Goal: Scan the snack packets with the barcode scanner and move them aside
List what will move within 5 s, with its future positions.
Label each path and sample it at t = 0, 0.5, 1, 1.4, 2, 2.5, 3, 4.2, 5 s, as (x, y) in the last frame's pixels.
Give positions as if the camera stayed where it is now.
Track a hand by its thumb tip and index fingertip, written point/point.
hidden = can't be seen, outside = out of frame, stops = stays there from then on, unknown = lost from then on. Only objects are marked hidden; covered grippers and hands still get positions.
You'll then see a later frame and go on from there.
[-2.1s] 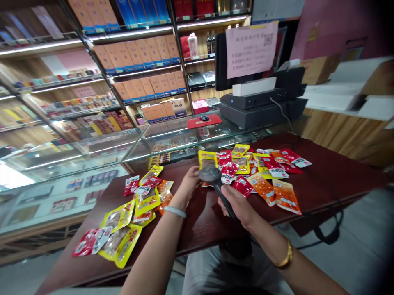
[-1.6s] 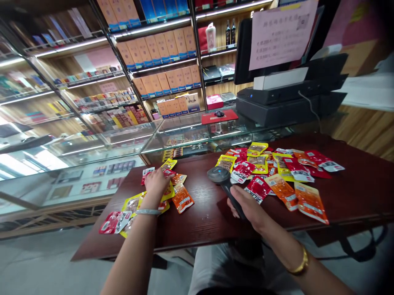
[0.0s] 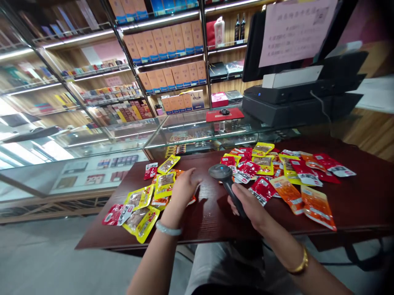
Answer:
dark grey handheld barcode scanner: (227, 181) (195, 190) (212, 183) (218, 183) (225, 184) (245, 180) (224, 191) (249, 178) (230, 191)
yellow snack packet with clear window: (164, 185) (164, 185) (182, 184) (184, 179) (203, 167) (256, 174) stops
orange snack packet: (189, 195) (189, 195) (189, 195) (189, 195) (189, 195) (189, 195) (189, 195) (189, 195) (203, 187)
left hand: (199, 179)/(195, 170) (166, 188)/(156, 193) (171, 180)/(166, 179) (167, 175)/(166, 177) (180, 167)/(180, 170) (223, 163)/(217, 156) (176, 195)/(165, 196) (227, 175)/(222, 164) (202, 195)/(195, 184)
right hand: (231, 184)/(232, 195) (199, 190)/(199, 199) (218, 183)/(216, 193) (225, 184)/(224, 195) (234, 189)/(226, 194) (252, 184)/(248, 196) (230, 194)/(228, 204) (257, 183)/(251, 194) (238, 195)/(231, 200)

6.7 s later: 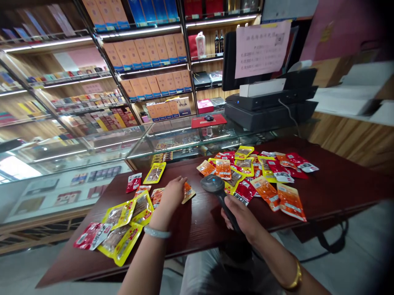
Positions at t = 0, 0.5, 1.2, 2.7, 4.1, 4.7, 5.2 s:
dark grey handheld barcode scanner: (219, 193) (223, 195) (220, 190) (183, 178) (203, 195) (208, 197) (208, 194)
orange snack packet: (187, 193) (195, 195) (195, 184) (218, 168) stops
yellow snack packet with clear window: (155, 173) (155, 173) (155, 173) (161, 166) (230, 156) stops
orange snack packet: (158, 197) (158, 197) (158, 197) (158, 197) (174, 195) (177, 189) (188, 191)
left hand: (180, 189)/(186, 178) (191, 193)/(181, 192) (192, 186)/(185, 185) (160, 168)/(158, 174) (179, 207)/(173, 193) (174, 195)/(176, 195) (184, 196)/(187, 195)
right hand: (224, 197)/(223, 206) (229, 199)/(227, 208) (228, 194)/(222, 202) (187, 178)/(187, 186) (209, 197)/(210, 210) (215, 199)/(214, 211) (215, 199)/(208, 204)

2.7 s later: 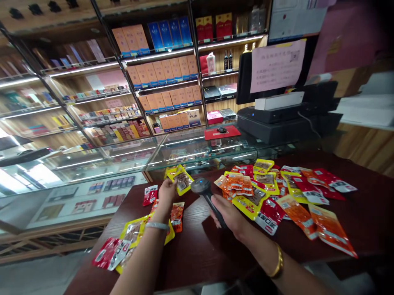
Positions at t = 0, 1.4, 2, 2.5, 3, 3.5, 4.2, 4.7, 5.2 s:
dark grey handheld barcode scanner: (206, 194) (229, 215) (235, 217) (236, 214) (254, 201) (245, 208) (225, 218) (232, 217) (242, 211)
yellow snack packet with clear window: (180, 179) (255, 172) stops
orange snack packet: (177, 216) (193, 211) (197, 205) (208, 207) (227, 184) (258, 176) stops
yellow snack packet with clear window: (162, 224) (162, 224) (162, 224) (162, 224) (162, 224) (162, 224) (189, 216) (197, 218) (205, 206)
left hand: (177, 181)/(175, 187) (198, 225)/(191, 208) (194, 212)/(195, 211) (206, 214)/(207, 212) (246, 191)/(243, 188) (203, 213)/(198, 202) (200, 230)/(192, 212) (195, 222)/(188, 219) (211, 205)/(203, 204)
right hand: (211, 195)/(209, 203) (237, 218)/(237, 233) (244, 221)/(242, 235) (247, 222)/(236, 225) (264, 206)/(257, 217) (254, 215)/(254, 230) (233, 223)/(234, 238) (241, 221)/(238, 234) (251, 216)/(248, 229)

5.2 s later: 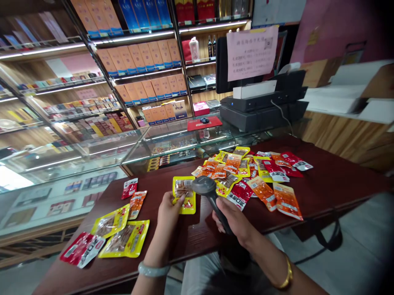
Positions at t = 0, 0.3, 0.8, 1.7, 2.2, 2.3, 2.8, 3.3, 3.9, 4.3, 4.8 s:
dark grey handheld barcode scanner: (210, 194) (214, 187) (172, 217) (174, 219) (187, 215) (185, 219) (224, 184) (226, 188) (147, 219) (143, 224) (167, 211)
yellow snack packet with clear window: (184, 194) (211, 163) (224, 165) stops
yellow snack packet with clear window: (125, 238) (125, 238) (125, 244) (155, 228) (162, 223) (163, 223) (203, 184) (245, 170) stops
yellow snack packet with clear window: (111, 222) (111, 222) (111, 222) (111, 222) (111, 222) (111, 222) (111, 222) (111, 222) (114, 223) (121, 220) (136, 197)
left hand: (186, 193)/(180, 193) (206, 184)/(203, 175) (137, 243)/(126, 229) (156, 233)/(134, 218) (161, 231)/(157, 231) (163, 230)/(159, 232) (202, 181)/(198, 186) (206, 185)/(202, 177) (117, 225)/(114, 215) (120, 222)/(115, 215) (135, 190)/(131, 190)
right hand: (216, 197)/(215, 209) (219, 193)/(219, 209) (177, 219)/(181, 230) (177, 221)/(179, 227) (192, 219)/(190, 225) (192, 220)/(190, 228) (231, 188)/(226, 199) (230, 192)/(229, 203) (150, 216)/(157, 226) (145, 222)/(152, 231) (171, 212)/(175, 223)

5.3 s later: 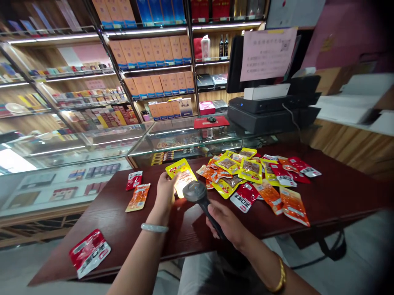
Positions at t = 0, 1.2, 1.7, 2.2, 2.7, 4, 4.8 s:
dark grey handheld barcode scanner: (201, 200) (201, 195) (198, 198) (205, 195) (224, 183) (157, 180) (242, 177)
yellow snack packet with clear window: (182, 176) (252, 170) stops
orange snack packet: (138, 197) (142, 194) (160, 191) (183, 175) hidden (217, 170) (217, 170)
small red and white snack packet: (134, 180) (134, 180) (134, 180) (134, 180) (134, 180) (147, 175) (191, 164)
left hand: (182, 171)/(175, 172) (146, 191)/(135, 192) (160, 190)/(153, 188) (182, 173)/(180, 174) unknown
right hand: (210, 203)/(205, 210) (207, 196)/(209, 210) (202, 200)/(203, 211) (212, 199)/(209, 206) (230, 186)/(225, 197) (159, 175)/(162, 187) (250, 182)/(242, 190)

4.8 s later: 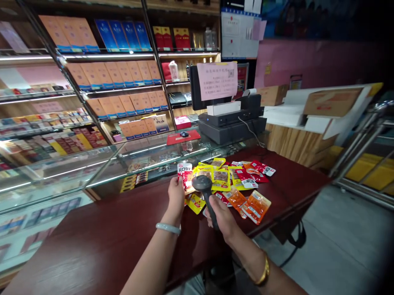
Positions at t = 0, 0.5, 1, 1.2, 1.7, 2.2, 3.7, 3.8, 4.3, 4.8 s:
dark grey handheld barcode scanner: (206, 192) (211, 194) (216, 194) (212, 195) (160, 235) (160, 236) (194, 219) (195, 218) (209, 214) (215, 215)
small red and white snack packet: (162, 185) (190, 173) (202, 175) (206, 176) stops
red and white snack packet: outside outside outside outside outside (108, 263) (171, 223) (174, 221) (188, 217) (190, 220)
right hand: (211, 196)/(208, 205) (216, 198)/(214, 207) (221, 195)/(221, 206) (216, 198)/(216, 209) (166, 236)/(171, 250) (164, 240)/(166, 251) (201, 222)/(199, 233) (203, 223)/(201, 234) (217, 219)/(211, 225) (223, 221)/(215, 225)

